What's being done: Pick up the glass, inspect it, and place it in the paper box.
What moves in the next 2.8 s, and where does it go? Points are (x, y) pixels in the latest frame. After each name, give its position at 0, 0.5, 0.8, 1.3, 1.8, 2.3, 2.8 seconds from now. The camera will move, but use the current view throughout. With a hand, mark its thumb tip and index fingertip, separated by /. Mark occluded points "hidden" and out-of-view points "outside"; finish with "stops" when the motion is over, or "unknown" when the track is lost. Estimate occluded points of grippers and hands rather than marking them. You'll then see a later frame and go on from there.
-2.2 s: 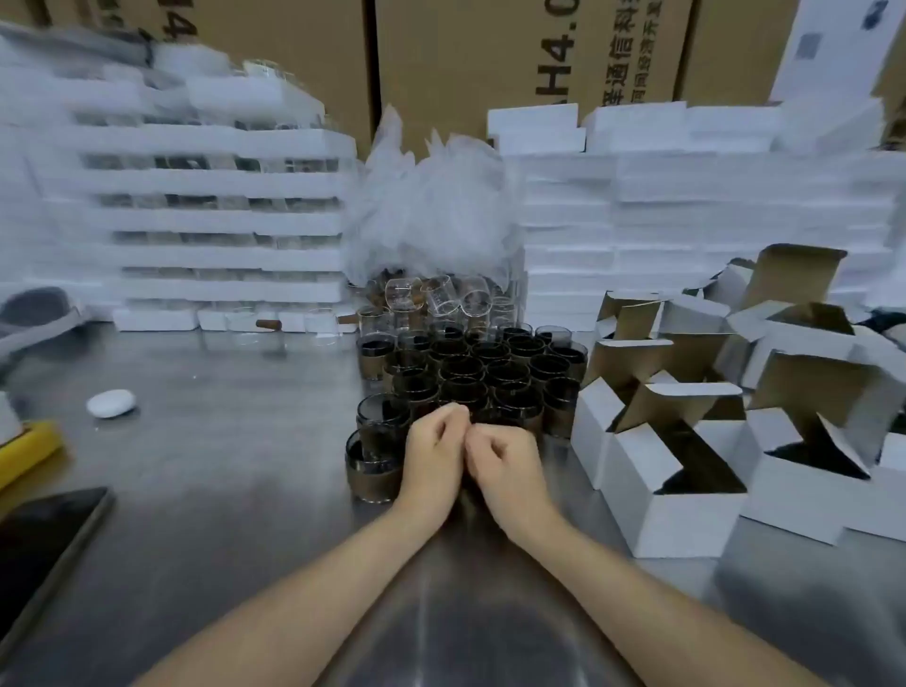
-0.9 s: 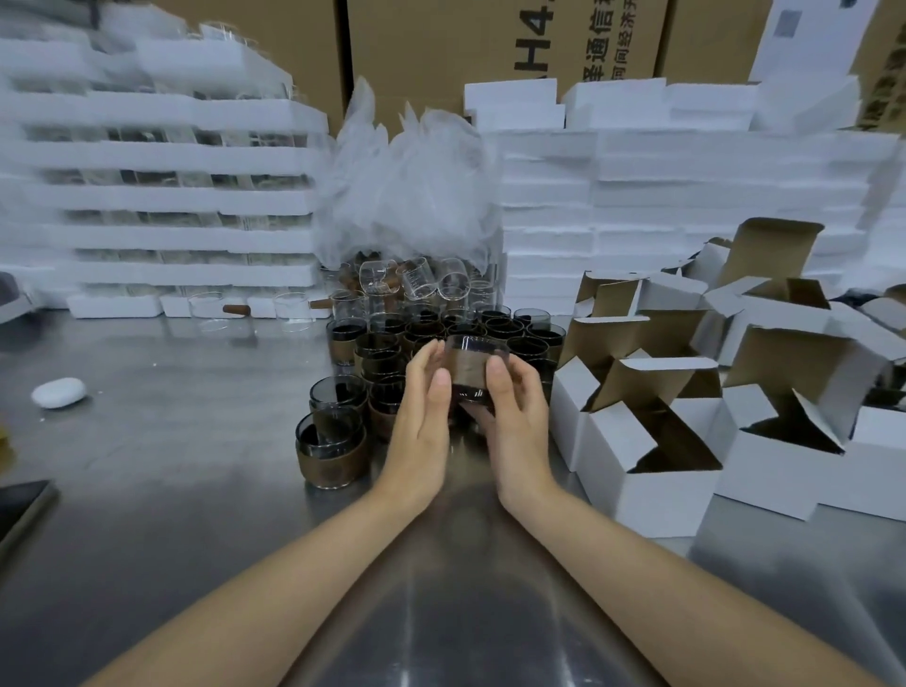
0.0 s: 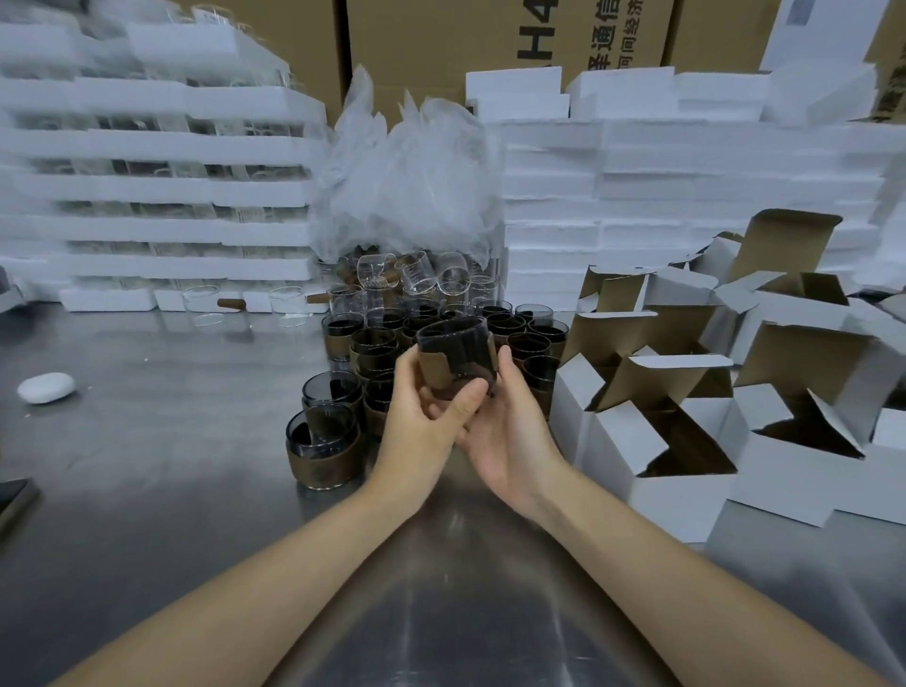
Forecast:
smoked glass with brown sleeve: (456, 357) (475, 352) (465, 355) (481, 352) (468, 360) (467, 366) (465, 355)
left hand: (482, 381)/(450, 345) (478, 382)/(452, 337) (485, 390)/(445, 336) (470, 375)/(452, 332) (468, 409)/(446, 324) (467, 413)/(455, 326) (457, 371)/(445, 317)
right hand: (498, 347)/(445, 348) (506, 349)/(457, 349) (495, 346)/(441, 351) (516, 342)/(461, 347) (492, 371)/(464, 341) (496, 380)/(465, 336) (500, 342)/(446, 351)

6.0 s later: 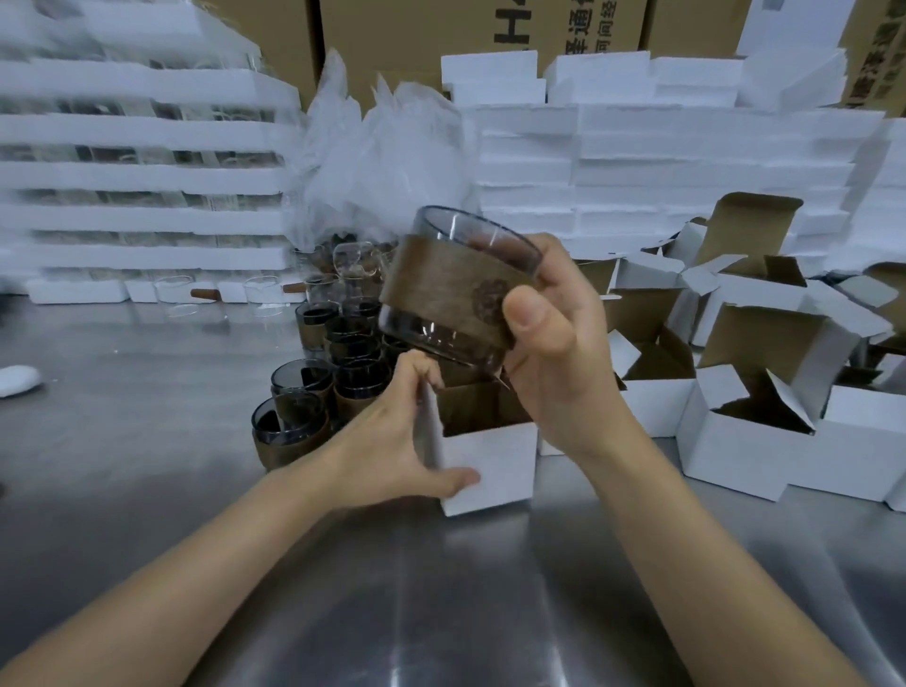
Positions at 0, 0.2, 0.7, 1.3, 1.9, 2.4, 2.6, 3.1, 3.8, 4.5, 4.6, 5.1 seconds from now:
smoked glass with brown sleeve: (456, 289) (445, 342) (468, 373) (447, 399) hidden hidden hidden hidden hidden hidden hidden hidden
small white paper box: (483, 448) (473, 441) (454, 431) (450, 426) (451, 421) (447, 427) (441, 430) (433, 420) (453, 424) (231, 340) (241, 331) (293, 300)
left hand: (489, 477)/(458, 366) (472, 463)/(452, 344) (446, 453)/(412, 379) (448, 455)/(417, 372) (423, 379)/(429, 354) (408, 369)/(443, 370) (419, 358)/(446, 362) (417, 373)/(428, 355) (464, 428)/(438, 346) (243, 333)/(215, 324) (252, 329)/(226, 332) (278, 321)/(271, 303)
right hand: (485, 308)/(466, 254) (448, 358)/(476, 298) (458, 384)/(485, 336) (460, 407)/(455, 391) (466, 377)/(474, 276) (453, 386)/(415, 359) (441, 397)/(416, 373) (424, 458)/(418, 371) (453, 421)/(435, 386) (400, 433)/(362, 402) (402, 431)/(365, 407) (393, 451)/(354, 456)

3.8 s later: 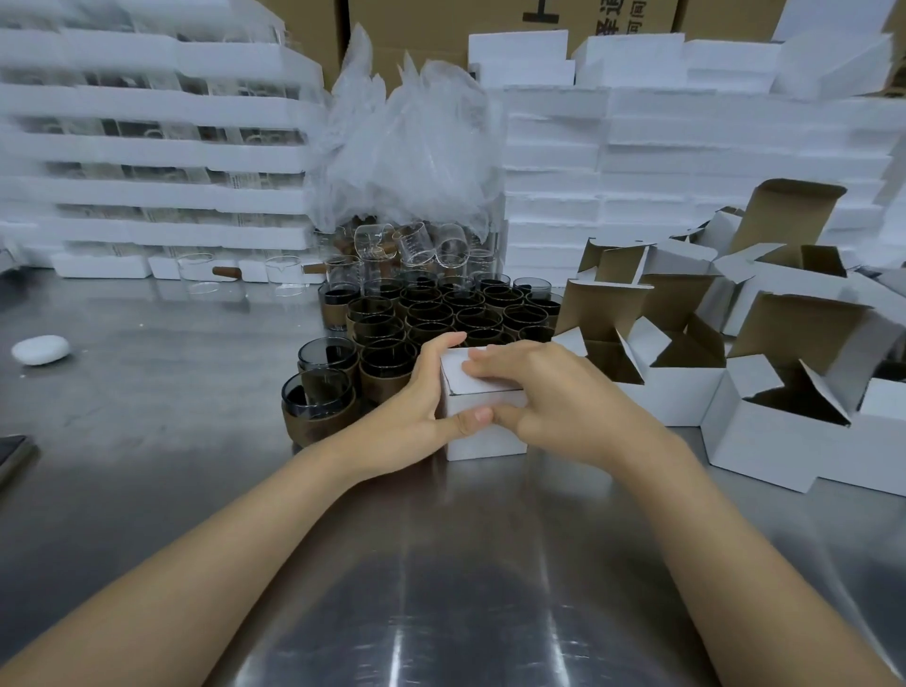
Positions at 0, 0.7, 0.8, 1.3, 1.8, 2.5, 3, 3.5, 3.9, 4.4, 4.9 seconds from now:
smoked glass with brown sleeve: (388, 373) (388, 373) (388, 373) (388, 373) (388, 373) (388, 373) (484, 333) (486, 338) (487, 334) (483, 326) (493, 339)
small white paper box: (483, 404) (258, 315) (267, 307) (316, 280) (325, 281) stops
left hand: (494, 408)/(466, 327) (268, 310)/(240, 301) (275, 306)/(249, 309) (299, 301)/(292, 282) (231, 321)/(246, 313) (463, 370)/(489, 353) (475, 349)/(450, 291) (486, 376)/(458, 297) (500, 360)/(444, 278) (473, 347)/(448, 290) (494, 375)/(482, 294)
right hand: (480, 401)/(462, 366) (428, 411)/(391, 378) (430, 409)/(394, 384) (420, 428)/(382, 432) (445, 402)/(415, 405) (435, 428)/(429, 382) (479, 336)/(504, 316) (494, 330)/(491, 312) (490, 353)/(509, 294) (485, 353)/(510, 293) (497, 377)/(513, 307)

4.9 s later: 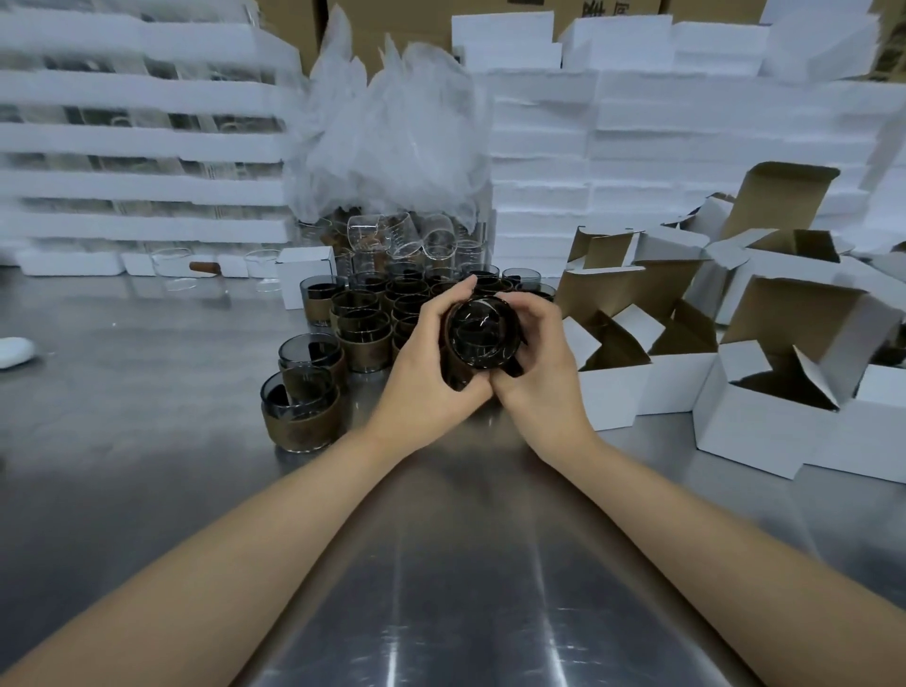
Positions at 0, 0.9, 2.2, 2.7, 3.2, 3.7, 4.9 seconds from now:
smoked glass with brown sleeve: (481, 333) (466, 305) (480, 311) (478, 317) (479, 329) (506, 288) (545, 264)
small white paper box: (604, 373) (604, 373) (604, 373) (604, 373) (604, 373) (604, 373) (544, 378)
left hand: (484, 370)/(469, 286) (479, 334)/(443, 265) (490, 343)/(450, 264) (490, 340)/(456, 273) (454, 303)/(466, 286) (497, 334)/(451, 279) (534, 330)/(516, 298)
right hand: (486, 372)/(502, 299) (490, 334)/(472, 312) (515, 308)/(446, 325) (510, 309)/(460, 316) (514, 302)/(443, 341) (525, 279)/(512, 264) (554, 281)/(581, 250)

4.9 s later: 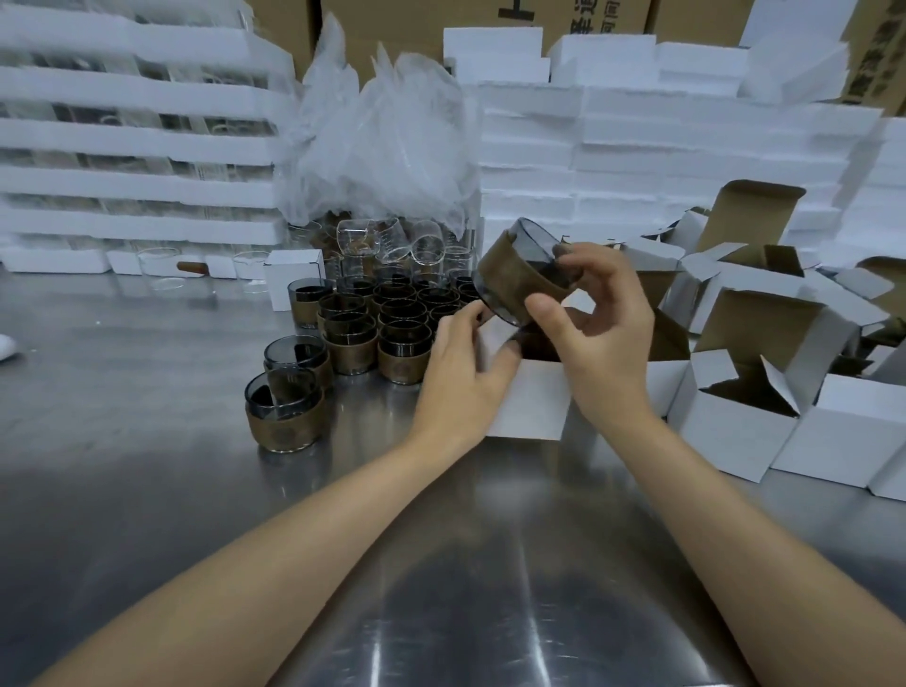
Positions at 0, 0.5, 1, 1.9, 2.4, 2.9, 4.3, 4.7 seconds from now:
smoked glass with brown sleeve: (524, 272) (515, 313) (487, 369) hidden hidden hidden hidden hidden
small white paper box: (525, 382) (494, 386) (488, 395) (474, 395) (471, 395) (458, 311) (293, 300) (294, 303)
left hand: (515, 336)/(499, 305) (457, 325)/(464, 296) (454, 312)/(464, 301) (452, 331)/(476, 347) (460, 340)/(475, 344) (452, 315)/(433, 231) (270, 314)/(268, 304) (161, 242)/(183, 231)
right hand: (532, 288)/(558, 260) (505, 327)/(536, 302) (539, 314)/(514, 305) (491, 359)/(465, 340) (474, 393)/(463, 346) (503, 328)/(518, 264) (462, 387)/(427, 378) (511, 356)/(490, 338)

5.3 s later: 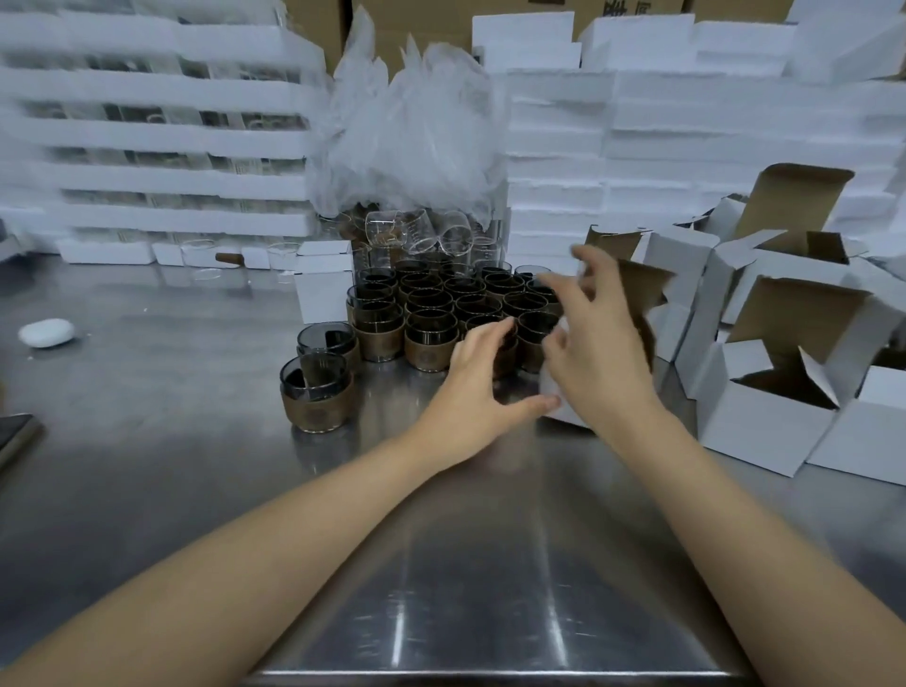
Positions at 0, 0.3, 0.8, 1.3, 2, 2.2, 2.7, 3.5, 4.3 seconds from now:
smoked glass with brown sleeve: (430, 341) (430, 341) (430, 341) (430, 341) (430, 341) (427, 337) (454, 301) (478, 339) (475, 336)
small white paper box: (595, 371) (519, 374) (514, 380) (523, 382) (554, 378) (565, 375) stops
left hand: (554, 398)/(514, 316) (542, 376)/(488, 280) (519, 397)/(485, 319) (517, 397)/(468, 344) (475, 351)/(480, 316) (486, 369)/(478, 330) (445, 314)/(427, 309) (457, 328)/(474, 301) (445, 299)/(491, 325)
right hand: (565, 328)/(543, 270) (539, 328)/(500, 300) (561, 322)/(549, 327) (556, 340)/(532, 283) (599, 341)/(567, 307) (604, 331)/(581, 304) (561, 308)/(535, 316) (458, 378)/(482, 315) (491, 376)/(486, 289)

